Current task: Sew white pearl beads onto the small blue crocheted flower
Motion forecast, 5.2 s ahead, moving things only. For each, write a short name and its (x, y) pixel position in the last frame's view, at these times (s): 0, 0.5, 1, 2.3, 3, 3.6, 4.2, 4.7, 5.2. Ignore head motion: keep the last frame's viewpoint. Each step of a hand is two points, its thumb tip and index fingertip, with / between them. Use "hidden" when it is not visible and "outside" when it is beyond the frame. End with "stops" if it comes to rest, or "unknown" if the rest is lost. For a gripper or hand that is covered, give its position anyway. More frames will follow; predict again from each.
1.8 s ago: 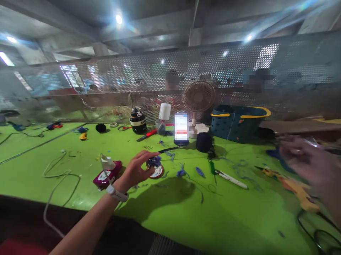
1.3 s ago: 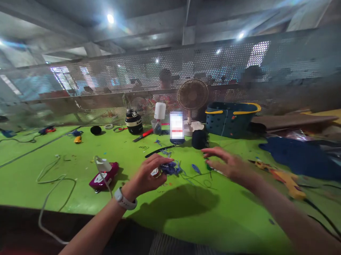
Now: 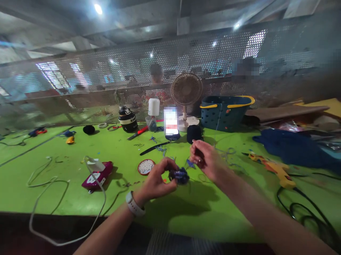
blue crocheted flower with pearl beads: (180, 176) (171, 171) (169, 169) (163, 165) (166, 166) (161, 161) (163, 161) (161, 161) (160, 165)
sewing needle with dark thread: (193, 143) (195, 154) (186, 173) (199, 174) (174, 175) (179, 182) (177, 178) (180, 176) (185, 173)
left hand: (175, 181)/(179, 172) (169, 174)/(167, 164) (167, 173)/(165, 163) (160, 170)/(164, 160) (161, 170)/(167, 159) (158, 167)/(162, 155) (159, 167)/(163, 154) (157, 166)/(161, 154) (159, 169)/(162, 161)
right hand: (188, 146)/(191, 156) (192, 155)/(196, 159) (188, 172)/(190, 180) (201, 172)/(202, 174) (179, 185)/(174, 178) (181, 182)/(177, 185) (178, 180)/(176, 177) (184, 179)/(181, 183) (189, 175)/(185, 178)

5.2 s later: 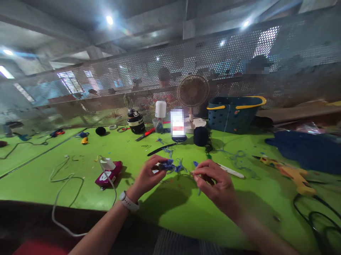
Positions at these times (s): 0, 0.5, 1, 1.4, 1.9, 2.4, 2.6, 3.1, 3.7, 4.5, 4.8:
blue crocheted flower with pearl beads: (167, 166) (169, 165) (172, 164) (174, 166) (176, 165) (180, 167) (180, 169) (179, 168) (177, 167) (179, 169) (180, 171)
sewing needle with dark thread: (192, 174) (192, 176) (187, 172) (181, 177) (180, 178) (182, 178) (183, 178) (189, 173) (186, 178) (190, 178) (187, 178)
left hand: (166, 170)/(169, 161) (169, 170)/(171, 162) (168, 169)/(172, 160) (170, 170)/(175, 161) (169, 169)/(173, 169) (175, 173)/(175, 176) (175, 175)/(179, 178) (174, 178)/(180, 177) (174, 178)/(181, 175) (180, 180)/(183, 179) (180, 184)/(184, 182)
right hand: (195, 176)/(192, 179) (200, 182)/(200, 183) (189, 177)/(191, 177) (186, 178)/(184, 170) (194, 176)/(188, 178) (186, 175)/(184, 168) (186, 175)/(184, 170) (193, 177)/(189, 178) (185, 183)/(189, 187) (197, 177)/(196, 185) (192, 179)/(187, 174)

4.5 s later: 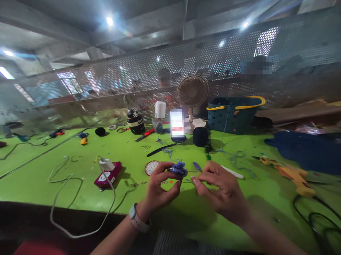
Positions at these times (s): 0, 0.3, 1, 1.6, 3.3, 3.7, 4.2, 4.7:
blue crocheted flower with pearl beads: (178, 170) (179, 172) (180, 174) (177, 175) (153, 159) (131, 140) (168, 147) (190, 165)
sewing needle with dark thread: (189, 179) (186, 179) (192, 173) (198, 161) hidden hidden (199, 147) (189, 150)
left hand: (179, 181)/(182, 180) (179, 185)/(183, 182) (177, 185)/(181, 183) (174, 186)/(177, 184) (157, 167)/(150, 151) (139, 142)/(133, 136) (171, 152)/(167, 144) (193, 174)/(191, 162)
right hand: (196, 178)/(195, 186) (191, 180)/(186, 174) (197, 174)/(193, 176) (202, 164)/(196, 161) unknown

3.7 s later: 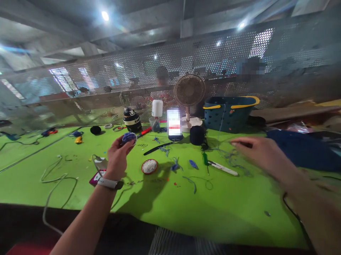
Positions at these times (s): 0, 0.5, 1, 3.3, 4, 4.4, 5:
blue crocheted flower with pearl beads: (128, 138) (165, 145) (187, 163) (184, 160) (185, 160) (185, 167) (176, 156)
sewing needle with dark thread: hidden (195, 145) (186, 148) hidden hidden hidden (187, 157)
left hand: (135, 141)/(130, 135) (168, 151)/(164, 142) (189, 172)/(187, 160) (182, 165)/(186, 153) (171, 144)/(171, 150) (184, 160)/(186, 159) (174, 153)/(177, 150)

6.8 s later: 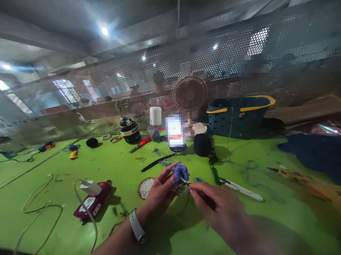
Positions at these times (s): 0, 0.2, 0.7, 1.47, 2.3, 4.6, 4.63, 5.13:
blue crocheted flower with pearl beads: (181, 175) (182, 175) (180, 175) (179, 175) (188, 182) (188, 186) (188, 185) (186, 183)
left hand: (177, 177)/(178, 164) (178, 178)/(179, 163) (177, 178)/(175, 165) (174, 178)/(172, 167) (182, 187)/(181, 175) (186, 189)/(182, 172) (185, 188)/(182, 172) (183, 184)/(180, 169)
right hand: (191, 192)/(184, 192) (191, 193)/(184, 193) (192, 194)/(184, 194) (187, 189)/(189, 189) (188, 188)/(191, 173) unknown

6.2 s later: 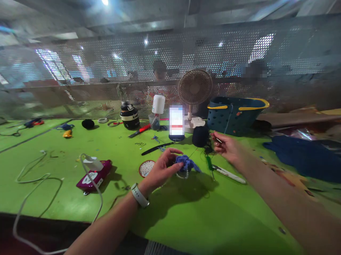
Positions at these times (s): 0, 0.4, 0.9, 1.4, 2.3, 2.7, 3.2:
sewing needle with dark thread: (212, 135) (194, 150) (195, 156) (189, 163) (197, 159) (192, 166) (192, 166)
left hand: (184, 164)/(182, 155) (185, 165)/(182, 156) (187, 168)/(186, 162) (187, 167)/(187, 162) (186, 167)/(186, 168) stops
right hand: (207, 133)/(206, 138) (195, 148)/(192, 157) (195, 149)/(199, 158) (188, 164)/(191, 169) (199, 160)/(194, 156) (192, 170)/(190, 176) (193, 166)/(192, 174)

